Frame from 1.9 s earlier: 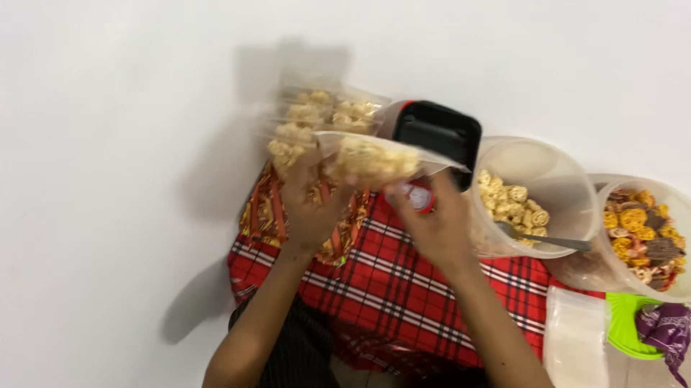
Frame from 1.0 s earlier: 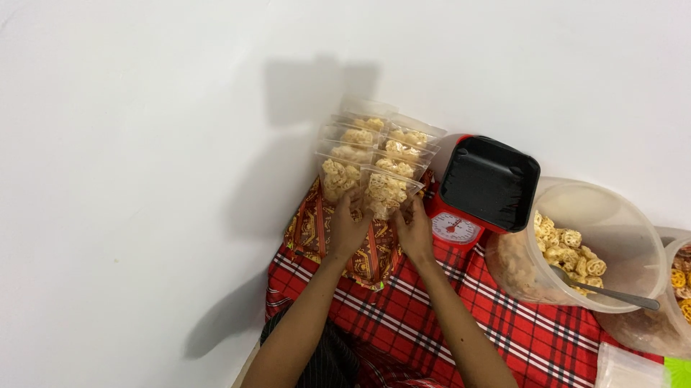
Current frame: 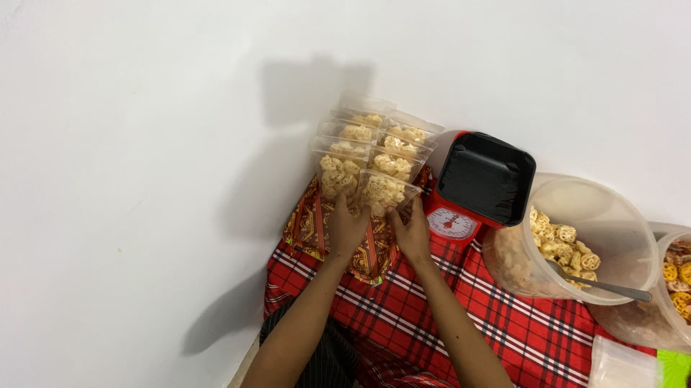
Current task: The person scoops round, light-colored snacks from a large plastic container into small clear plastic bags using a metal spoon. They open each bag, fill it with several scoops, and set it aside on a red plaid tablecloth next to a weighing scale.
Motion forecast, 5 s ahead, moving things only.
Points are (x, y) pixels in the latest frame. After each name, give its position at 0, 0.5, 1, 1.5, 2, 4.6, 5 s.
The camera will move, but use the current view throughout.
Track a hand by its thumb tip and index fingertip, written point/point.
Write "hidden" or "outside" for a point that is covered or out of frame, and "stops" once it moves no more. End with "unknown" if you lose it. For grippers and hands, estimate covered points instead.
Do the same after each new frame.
sealed clear bag of pale snacks: (385, 192) (385, 194) (388, 192) (389, 191) (402, 202) stops
small clear zip bag: hidden hidden hidden hidden (595, 300) (477, 326) (472, 327)
left hand: (367, 204)/(350, 188) (370, 203)/(356, 188) (373, 200)/(358, 188) (396, 217)/(387, 202) (464, 307)/(473, 290) outside (461, 350)/(456, 302)
right hand: (390, 206)/(403, 191) (386, 212)/(394, 201) (396, 203)/(411, 187) (415, 252)/(421, 235) (570, 317)/(599, 295) (511, 357)/(497, 342) (503, 348)/(495, 336)

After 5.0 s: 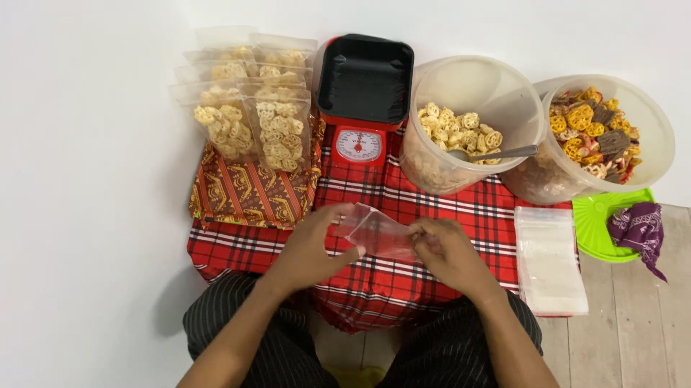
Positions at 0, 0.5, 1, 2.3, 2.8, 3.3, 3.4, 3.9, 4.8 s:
small clear zip bag: (378, 233) (361, 220) (381, 209) (380, 201) (385, 187) (351, 218) (351, 213) (347, 203) (388, 212)
left hand: (365, 257)/(356, 215) (343, 208)/(348, 202) (384, 223)/(382, 197) (380, 240)/(369, 253) (377, 222)/(373, 219) (366, 219)/(384, 220) (366, 219)/(384, 218) (353, 200)/(376, 189) (409, 285)/(401, 231)
right hand: (415, 243)/(406, 235) (382, 221)/(384, 199) (386, 224)/(387, 193) (386, 228)/(387, 203) (402, 216)/(395, 199) (379, 234)/(370, 218) (379, 234)/(371, 216) (507, 163)/(536, 134) (423, 226)/(415, 223)

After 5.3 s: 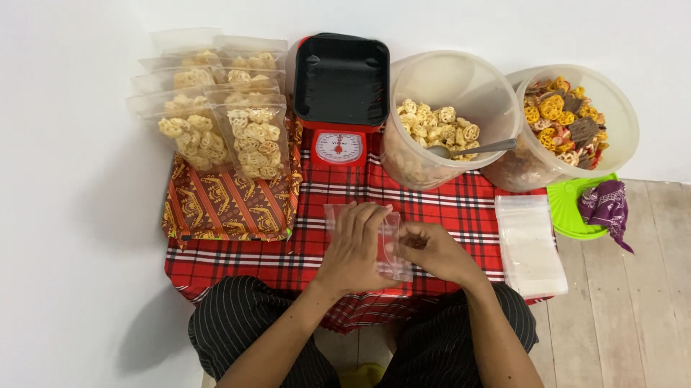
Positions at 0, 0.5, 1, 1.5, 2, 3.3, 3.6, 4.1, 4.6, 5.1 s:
small clear zip bag: (370, 241) (377, 245) (384, 247) (370, 253) (366, 246) (369, 222) stops
metal spoon: (473, 150) (473, 150) (473, 150) (473, 150) (473, 150) (458, 113) (450, 112) (450, 110) (481, 113) (443, 186)
round pale snack piece: hidden hidden hidden hidden hidden hidden hidden (410, 116) (423, 124) (395, 213)
left hand: (407, 281)/(391, 207) (407, 284)/(402, 217) (394, 278)/(391, 207) (413, 293)/(401, 213) (397, 283)/(388, 217) (394, 256)/(366, 184) stops
right hand: (393, 249)/(388, 246) (392, 254)/(397, 253) (397, 255)/(406, 255) (394, 261)/(401, 256) (390, 249)/(393, 244) (473, 98)/(469, 99) (459, 95)/(455, 99) (478, 91)/(470, 96) (522, 95)/(510, 95) (475, 162)/(467, 162)

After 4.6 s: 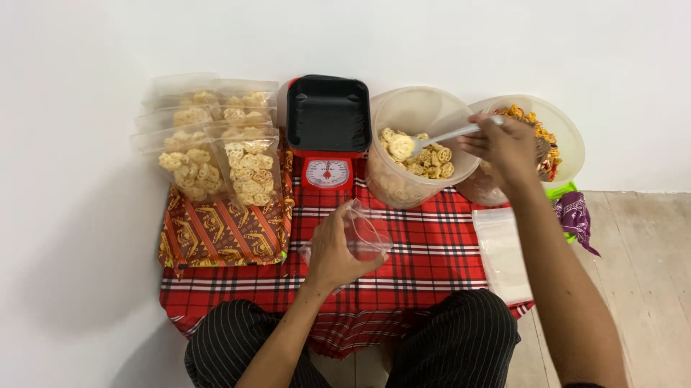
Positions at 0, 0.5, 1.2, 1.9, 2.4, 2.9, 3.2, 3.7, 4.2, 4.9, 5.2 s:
metal spoon: (448, 135) (422, 198) (456, 123) (445, 138) (451, 125) (444, 139) (445, 138) (438, 130) (423, 133) (418, 140) (427, 137)
round pale snack piece: (401, 147) (381, 225) (355, 248) stops
right hand: (480, 119)/(471, 119) (447, 176)/(441, 177) (481, 113)/(477, 125) (462, 114)/(461, 117) (457, 107)/(456, 106) (448, 121)/(448, 123) (456, 116)/(455, 119) (452, 113)/(447, 117) (442, 118)/(435, 122) (436, 121)/(429, 125) (452, 120)/(444, 124)

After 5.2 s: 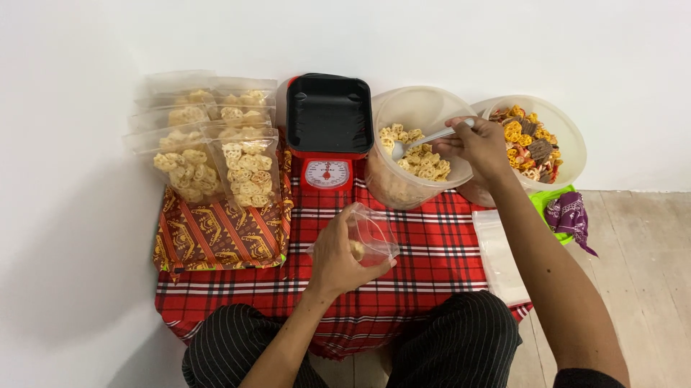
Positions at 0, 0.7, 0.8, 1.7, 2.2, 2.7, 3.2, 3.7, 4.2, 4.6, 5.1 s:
metal spoon: (430, 138) (453, 164) (445, 180) (380, 233) (378, 230) (370, 239) (450, 135) (430, 147) (423, 151) stops
round pale snack piece: hidden (404, 181) (397, 203) hidden hidden hidden hidden hidden hidden hidden hidden
left hand: (392, 267)/(358, 205) (389, 265)/(357, 205) (390, 265)/(358, 206) (395, 271)/(362, 209) (394, 271)/(360, 206) (389, 266)/(355, 202) (382, 257)/(344, 199) stops
right hand: (455, 121)/(446, 125) (483, 142)/(474, 143) (474, 156)/(466, 156) (392, 224)/(382, 217) (394, 232)/(384, 221) (386, 235)/(377, 229) (483, 121)/(477, 125) (449, 130)/(442, 133) (438, 133)/(431, 137) (447, 131)/(439, 134) (439, 130)/(434, 132)

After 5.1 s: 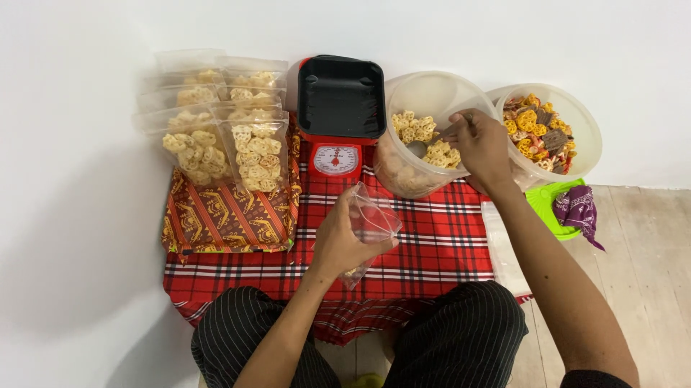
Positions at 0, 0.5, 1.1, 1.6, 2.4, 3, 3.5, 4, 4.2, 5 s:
small clear zip bag: (368, 232) (368, 231) (366, 231) (369, 233) (368, 230) (368, 231) (363, 230) (355, 214) stops
metal spoon: (436, 137) (433, 142) (479, 132) (395, 204) (371, 220) (368, 214) (371, 214) (473, 144) (446, 152) (446, 152)
round pale snack piece: hidden hidden (426, 145) (368, 233) hidden hidden hidden hidden hidden hidden
left hand: (394, 246)/(358, 186) (395, 245)/(359, 185) (394, 241)/(355, 184) (397, 253)/(365, 191) (395, 250)/(364, 188) (394, 248)/(360, 184) (391, 243)/(359, 181) (386, 227)/(335, 176) (389, 226)/(332, 176) (392, 229)/(335, 177)
right hand: (454, 116)/(448, 119) (447, 121)/(441, 125) (516, 111)/(503, 116) (415, 186)/(406, 186) (386, 211)/(375, 207) (391, 206)/(378, 197) (382, 214)/(369, 206) (522, 140)/(509, 151) (482, 168)/(496, 156) (466, 263)/(464, 244)

